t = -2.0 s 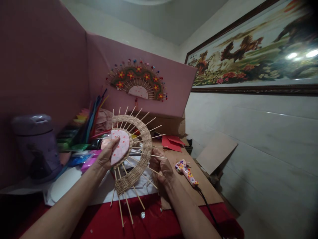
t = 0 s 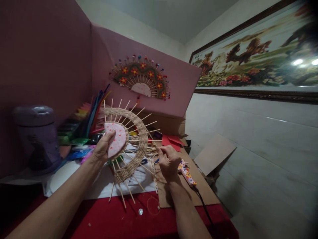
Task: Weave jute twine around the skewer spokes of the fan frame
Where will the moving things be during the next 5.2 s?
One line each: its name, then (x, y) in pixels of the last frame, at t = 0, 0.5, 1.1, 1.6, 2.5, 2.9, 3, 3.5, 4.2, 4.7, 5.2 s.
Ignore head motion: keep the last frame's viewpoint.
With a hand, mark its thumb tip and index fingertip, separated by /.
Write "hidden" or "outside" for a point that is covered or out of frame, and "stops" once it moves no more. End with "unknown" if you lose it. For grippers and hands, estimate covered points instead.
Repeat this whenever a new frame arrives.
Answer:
woven skewer fan frame: (128, 143) (128, 144) (128, 145) (128, 146) (127, 142) (127, 140) (127, 139) (125, 136) (125, 133) (125, 136) (135, 145)
loose jute twine: (155, 154) (152, 158) (152, 162) (151, 165) (152, 166) (152, 165) (152, 165) (150, 164) (150, 163) (152, 155) (160, 156)
left hand: (116, 133)/(119, 130) (115, 133)/(119, 130) (115, 133)/(119, 130) (116, 134)/(118, 130) (115, 135)/(117, 131) (118, 136)/(118, 131) (117, 135)/(118, 130) (118, 136)/(119, 131) (119, 136)/(118, 130) (118, 135)/(121, 132) (126, 139)/(127, 135)
right hand: (158, 150)/(157, 152) (153, 152)/(151, 154) (152, 152)/(150, 150) (149, 157)/(147, 150) (149, 156)/(146, 151) (149, 156)/(146, 151) (148, 156)/(146, 151) (151, 152)/(146, 152) (149, 155)/(147, 157) (158, 146)/(148, 160) (175, 146)/(168, 148)

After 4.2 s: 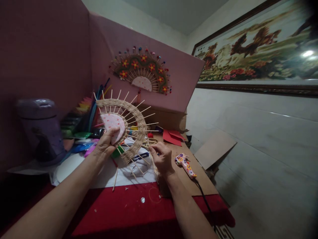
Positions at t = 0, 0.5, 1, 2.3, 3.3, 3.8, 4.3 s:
woven skewer fan frame: (127, 127) (127, 130) (137, 139) (142, 146) (142, 145) stops
loose jute twine: (152, 155) (154, 149) (162, 150) (161, 162) stops
left hand: (121, 130)/(119, 124) (120, 129)/(123, 126) (128, 133)/(129, 129) (128, 159)/(129, 160) (135, 162)/(133, 164) (138, 161)/(135, 163) (138, 160)/(136, 162)
right hand: (151, 148)/(149, 150) (159, 139)/(150, 153) (176, 140)/(169, 142) (143, 164)/(140, 161) (142, 162)/(141, 161) stops

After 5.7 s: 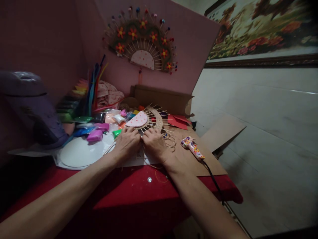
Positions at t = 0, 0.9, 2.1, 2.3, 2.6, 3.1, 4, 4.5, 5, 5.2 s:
floral hot glue gun: (192, 147) (192, 147) (190, 133) (164, 137) (155, 135) stops
right hand: (143, 139)/(144, 140) (142, 140)/(143, 141) (189, 141)/(187, 143) (165, 147)/(168, 151) (150, 145)/(156, 150) stops

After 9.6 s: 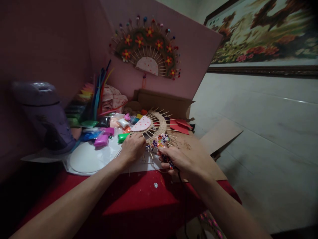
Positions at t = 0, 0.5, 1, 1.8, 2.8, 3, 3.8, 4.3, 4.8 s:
floral hot glue gun: (161, 141) (162, 142) (161, 142) (162, 141) (162, 142) (162, 142) (181, 137) (190, 148) (192, 152)
right hand: (158, 149)/(161, 155) (158, 150)/(162, 156) (158, 151)/(162, 156) (158, 151)/(162, 156) (158, 151)/(162, 157) (158, 151)/(162, 157) (179, 142)/(177, 152) (191, 152)/(193, 152) (162, 147)/(157, 153)

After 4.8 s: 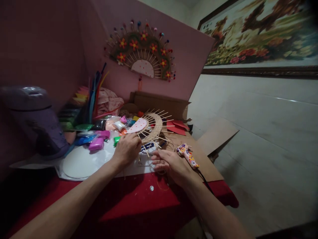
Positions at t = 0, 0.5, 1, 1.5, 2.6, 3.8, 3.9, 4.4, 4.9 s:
woven skewer fan frame: (145, 130) (146, 129) (147, 128) (147, 130) (150, 128) (152, 129) (152, 129) (151, 130) (148, 130)
loose jute twine: (164, 145) (167, 144) (170, 144) (170, 145) (172, 146) (174, 145) (174, 145) (172, 146) (170, 148)
left hand: (139, 142)/(140, 145) (139, 142)/(139, 145) (140, 143)/(141, 146) (141, 144)/(140, 146) (143, 146)/(143, 148) (145, 148)/(147, 149) (145, 148)/(147, 149) (142, 145)/(147, 144) unknown
right hand: (157, 150)/(153, 155) (145, 151)/(143, 146) (146, 153)/(144, 145) (146, 151)/(144, 144) (146, 152)/(146, 147) (148, 152)/(147, 145) (148, 152)/(148, 145) (148, 152)/(146, 144) (151, 146)/(151, 144)

